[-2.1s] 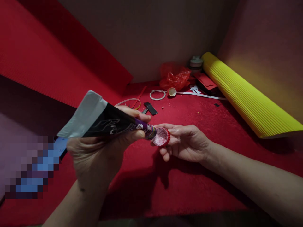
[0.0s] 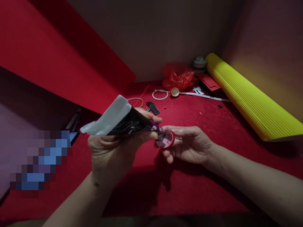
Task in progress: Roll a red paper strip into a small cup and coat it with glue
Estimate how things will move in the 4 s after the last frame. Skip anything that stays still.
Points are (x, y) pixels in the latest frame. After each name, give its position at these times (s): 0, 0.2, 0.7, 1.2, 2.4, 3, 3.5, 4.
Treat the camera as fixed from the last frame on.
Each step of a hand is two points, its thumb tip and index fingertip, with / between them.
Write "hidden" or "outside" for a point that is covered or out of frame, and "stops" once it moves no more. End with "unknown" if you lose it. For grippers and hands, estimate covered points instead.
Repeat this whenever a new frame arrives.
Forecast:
black and purple glue tube: (127, 122) (122, 120) (119, 119) (117, 120) (121, 121) (122, 122) (113, 119) (115, 118)
left hand: (159, 128)/(156, 120) (157, 127)/(153, 118) (156, 126)/(156, 118) (153, 124)/(154, 120) (154, 128)/(155, 120) (154, 128)/(154, 119) (151, 124)/(150, 116) (155, 123)/(154, 120)

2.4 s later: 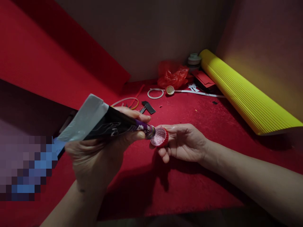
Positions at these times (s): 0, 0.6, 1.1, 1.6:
black and purple glue tube: (107, 122) (109, 124) (98, 121) (99, 120)
left hand: (146, 128)/(145, 119) (145, 128)/(142, 119) (142, 124)/(139, 116) (145, 123)/(142, 120)

